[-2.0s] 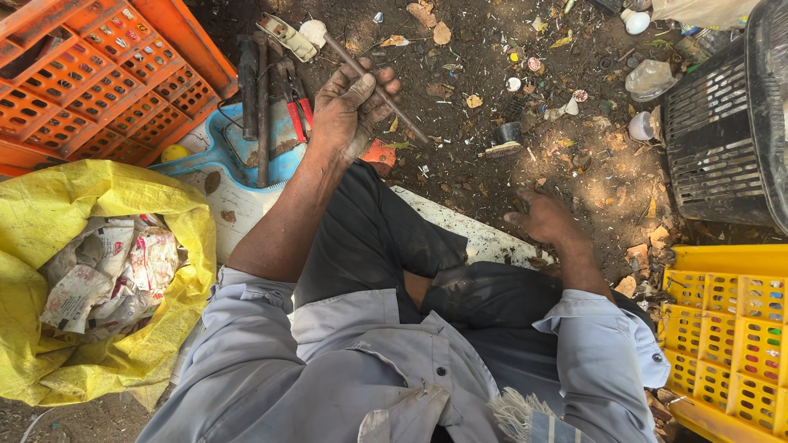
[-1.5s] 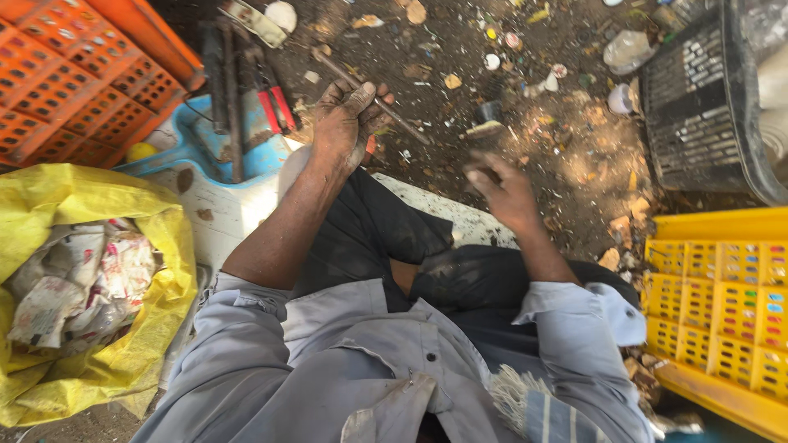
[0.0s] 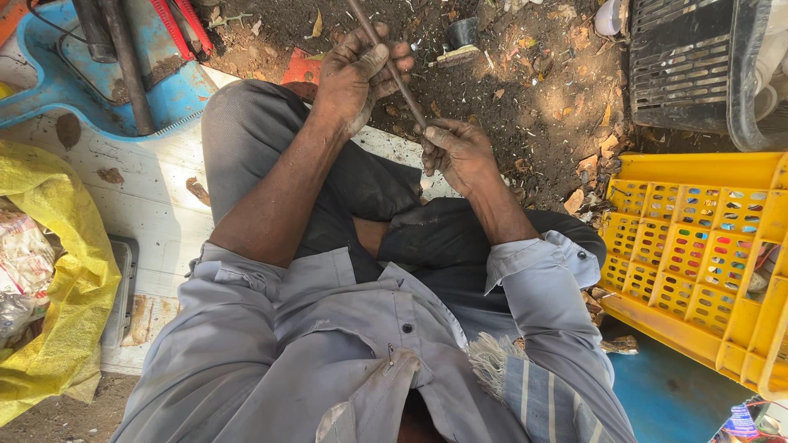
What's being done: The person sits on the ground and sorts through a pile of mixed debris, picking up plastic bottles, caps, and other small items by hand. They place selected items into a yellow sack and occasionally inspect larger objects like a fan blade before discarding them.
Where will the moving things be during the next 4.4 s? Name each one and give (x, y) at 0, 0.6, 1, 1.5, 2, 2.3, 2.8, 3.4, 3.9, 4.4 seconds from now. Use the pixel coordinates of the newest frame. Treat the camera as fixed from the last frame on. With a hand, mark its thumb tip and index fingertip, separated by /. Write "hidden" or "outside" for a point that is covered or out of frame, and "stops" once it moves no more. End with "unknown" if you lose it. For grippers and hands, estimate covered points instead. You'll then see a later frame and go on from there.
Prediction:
rusty metal rod: (388, 62) (409, 77) (405, 81) (401, 86) (401, 75) (401, 75) (403, 80) (512, 44) (505, 53) (477, 55)
left hand: (381, 48)/(386, 30) (408, 69)/(418, 28) (416, 80)/(426, 66) (374, 30)/(394, 23) (383, 41)/(389, 9) (390, 57)/(387, 10) (393, 49)/(400, 35) (382, 26)/(372, 7) (394, 22)/(389, 8) (399, 20)/(395, 9)
right hand: (429, 130)/(420, 131) (429, 126)/(425, 122) (426, 129)/(419, 125) (421, 136)/(413, 143) (427, 132)/(419, 143) (429, 132)/(419, 142) (435, 129)/(417, 127) (500, 74)/(505, 82) (495, 73)/(497, 90) (485, 70)/(489, 78)

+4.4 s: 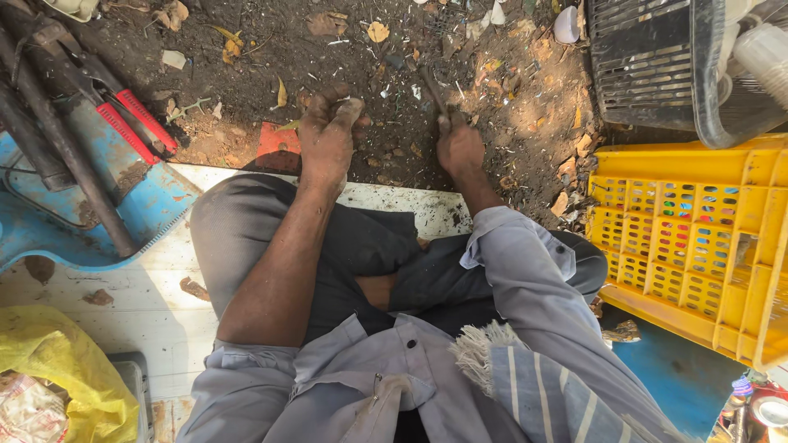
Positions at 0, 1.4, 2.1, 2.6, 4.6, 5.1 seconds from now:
rusty metal rod: (436, 96) (405, 146) (400, 146) (396, 146) hidden hidden
left hand: (356, 100)/(349, 86) (399, 150)/(402, 108) (390, 130)/(396, 112) (387, 134)/(389, 109) (385, 66)/(367, 46) (432, 98)/(431, 91)
right hand: (447, 110)/(452, 114) (422, 163)/(395, 182) (418, 160)/(391, 183) (420, 156)/(386, 170) outside (427, 164)/(442, 124)

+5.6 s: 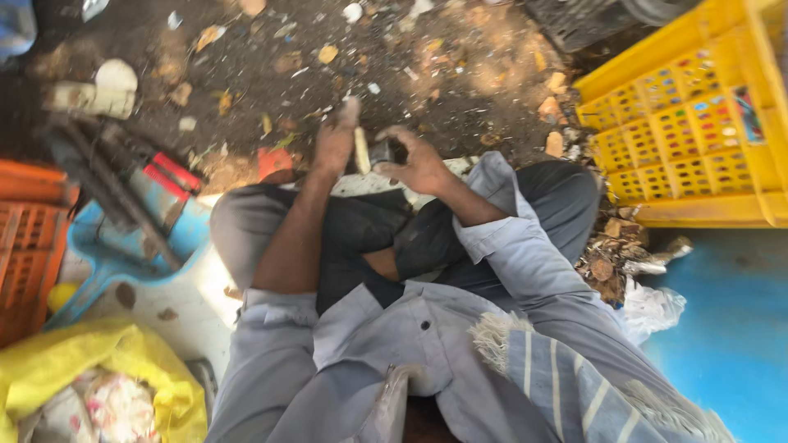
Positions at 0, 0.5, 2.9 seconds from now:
left hand: (345, 112)/(348, 114) (314, 99)/(319, 111) (319, 75)/(315, 71)
right hand: (374, 178)/(374, 146) outside outside

